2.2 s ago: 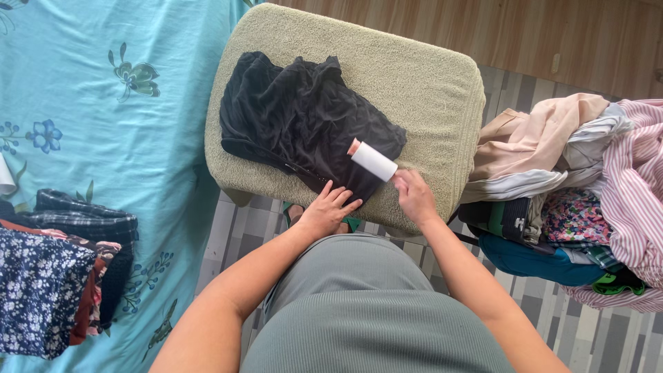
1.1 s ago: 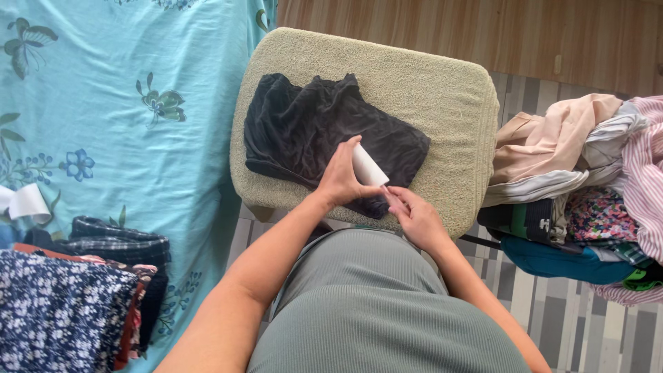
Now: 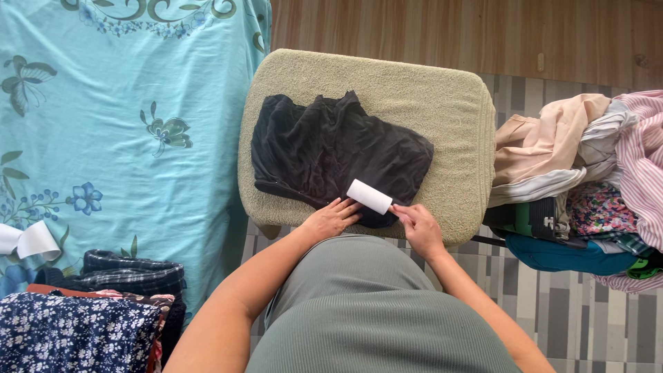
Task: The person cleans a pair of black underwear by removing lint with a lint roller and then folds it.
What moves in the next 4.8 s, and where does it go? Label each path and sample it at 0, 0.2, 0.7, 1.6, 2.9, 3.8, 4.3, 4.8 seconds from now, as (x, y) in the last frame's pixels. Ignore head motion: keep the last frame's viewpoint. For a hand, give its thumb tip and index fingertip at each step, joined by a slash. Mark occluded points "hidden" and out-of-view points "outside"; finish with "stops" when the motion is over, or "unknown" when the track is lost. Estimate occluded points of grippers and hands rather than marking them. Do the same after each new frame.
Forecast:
lint roller with pink handle: (376, 200) (406, 162) (351, 192) (327, 163) (244, 158) (306, 146) (326, 131) (391, 116)
left hand: (350, 228)/(362, 214) (346, 225)/(361, 213) (333, 232)/(341, 208) (315, 241)/(322, 208) (284, 233)/(293, 204) (299, 229)/(312, 210) (310, 230)/(321, 209) (323, 237)/(333, 216)
right hand: (404, 214)/(397, 204) (427, 182)/(420, 176) (384, 199)/(376, 194) (362, 173)/(353, 168) (310, 174)/(301, 169) (353, 162)/(345, 155) (371, 152)/(364, 148) (411, 133)/(410, 126)

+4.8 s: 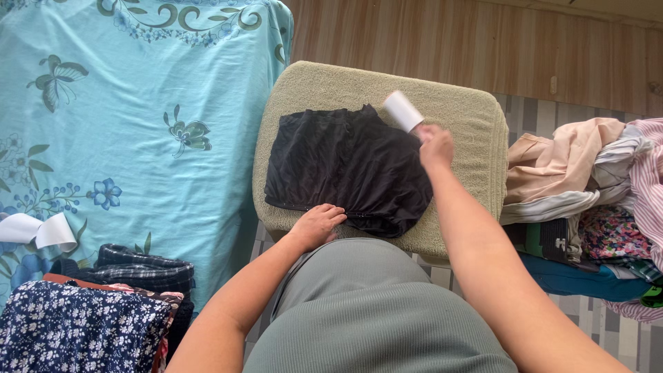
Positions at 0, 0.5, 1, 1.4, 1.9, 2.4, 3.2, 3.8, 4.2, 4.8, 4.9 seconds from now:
black underwear: (348, 170) (348, 170) (360, 164) (397, 160) (454, 205) (397, 152) (413, 97) (352, 143) stops
lint roller with pink handle: (408, 117) (478, 146) (478, 146) (478, 146) (478, 146) (478, 146) (478, 146) (478, 146) (490, 141) (379, 173) (387, 143)
left hand: (335, 236)/(345, 215) (277, 207)/(275, 192) (291, 203)/(295, 197) (293, 160)/(299, 148) (343, 206)/(342, 201) (371, 211)/(368, 206) (352, 85)/(344, 50) (329, 212)/(323, 180) (333, 228)/(329, 202) (352, 250)/(361, 226) (353, 251)/(360, 227)
right hand: (425, 136)/(424, 130) (428, 202)/(424, 188) (432, 214)/(437, 209) (503, 161)/(510, 156) (563, 177)/(560, 160) (361, 56)/(343, 40) (478, 89)/(487, 78) (424, 219)/(421, 204) (469, 172)/(479, 156) (397, 179)/(388, 170) (405, 152)/(398, 142)

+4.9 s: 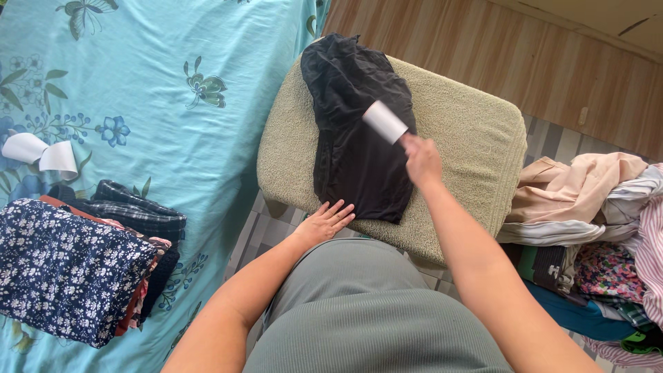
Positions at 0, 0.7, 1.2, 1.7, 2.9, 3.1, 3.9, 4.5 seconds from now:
black underwear: (359, 131) (359, 131) (359, 131) (359, 131) (359, 131) (363, 135) (357, 153) (361, 159)
lint roller with pink handle: (392, 127) (384, 132) (395, 189) (437, 140) (447, 116) (428, 131) (413, 187) (420, 149)
left hand: (341, 236)/(352, 213) (340, 236)/(356, 219) (357, 234)/(375, 219) (348, 222)/(368, 207) (339, 222)/(358, 208) (340, 187)/(328, 171) (316, 193)/(298, 176) (318, 185)/(310, 177)
right hand: (411, 148)/(406, 137) (408, 151)/(401, 141) (413, 214)/(406, 203) (449, 174)/(450, 177) (452, 146)/(455, 134) (413, 159)/(429, 158) (423, 211)/(422, 207) (428, 168)/(430, 171)

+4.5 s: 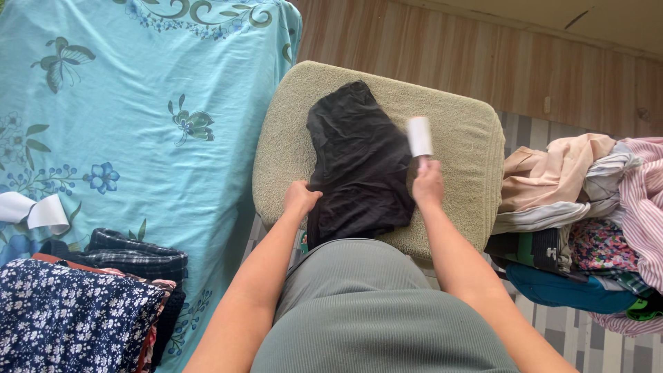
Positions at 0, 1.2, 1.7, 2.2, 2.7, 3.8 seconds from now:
black underwear: (358, 164) (351, 154) (351, 154) (351, 154) (340, 156) (331, 159)
lint roller with pink handle: (421, 145) (349, 147) (345, 121) (404, 88) (344, 116) (441, 131)
left hand: (321, 195)/(311, 188) (312, 161)/(310, 145) (314, 151)/(314, 137) (305, 141)/(302, 124) (290, 137)/(283, 128) (268, 120)/(264, 105)
right hand: (424, 163)/(426, 166) (367, 169)/(363, 159) (362, 148)/(359, 135) (405, 114)/(408, 102) (359, 139)/(356, 129) (440, 158)/(446, 144)

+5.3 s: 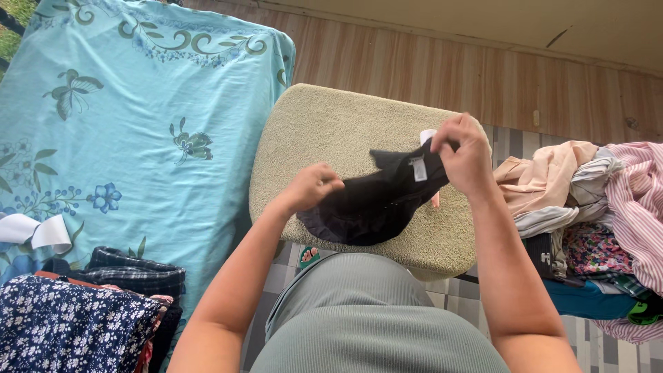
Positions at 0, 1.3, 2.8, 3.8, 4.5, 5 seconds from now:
black underwear: (375, 197) (379, 47) (346, 148) stops
lint roller with pink handle: (430, 161) (430, 161) (384, 204) (413, 158) (403, 150) (356, 172)
left hand: (341, 183)/(339, 182) (271, 12)/(264, 13) (360, 248)/(371, 232) (374, 256)/(385, 224) (352, 207)/(330, 172) (322, 167)/(322, 163)
right hand: (438, 145)/(432, 148) (484, 51)/(481, 45) (404, 223)/(401, 211) (432, 172)/(425, 167) (417, 171)/(415, 164) (384, 183)/(377, 178)

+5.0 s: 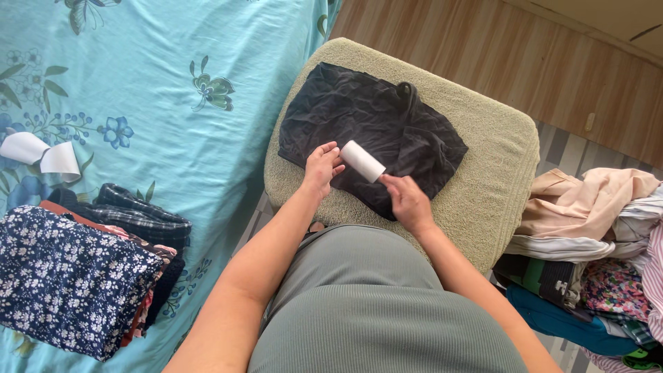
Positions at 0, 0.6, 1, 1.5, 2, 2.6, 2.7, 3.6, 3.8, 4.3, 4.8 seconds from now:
lint roller with pink handle: (370, 167) (412, 102) (367, 115) (311, 119) (389, 62) (413, 75) (420, 67) (379, 77) (366, 87) (479, 102) (475, 164)
left hand: (335, 151)/(335, 145) (309, 160)/(304, 143) (313, 162)/(282, 130) (308, 163)/(283, 130) (305, 168)/(284, 136) (305, 166)/(284, 135) (305, 167)/(284, 135) (305, 168)/(284, 136) (306, 167)/(284, 136) (297, 168)/(282, 136) (286, 138)/(292, 130)
right hand: (397, 185)/(391, 177) (423, 134)/(422, 126) (383, 139)/(380, 129) (334, 141)/(330, 134) (398, 92)/(399, 86) (424, 101)/(425, 92) (428, 98)/(429, 90) (391, 107)/(391, 98) (379, 114)/(378, 104) (469, 137)/(474, 129) (373, 214)/(377, 195)

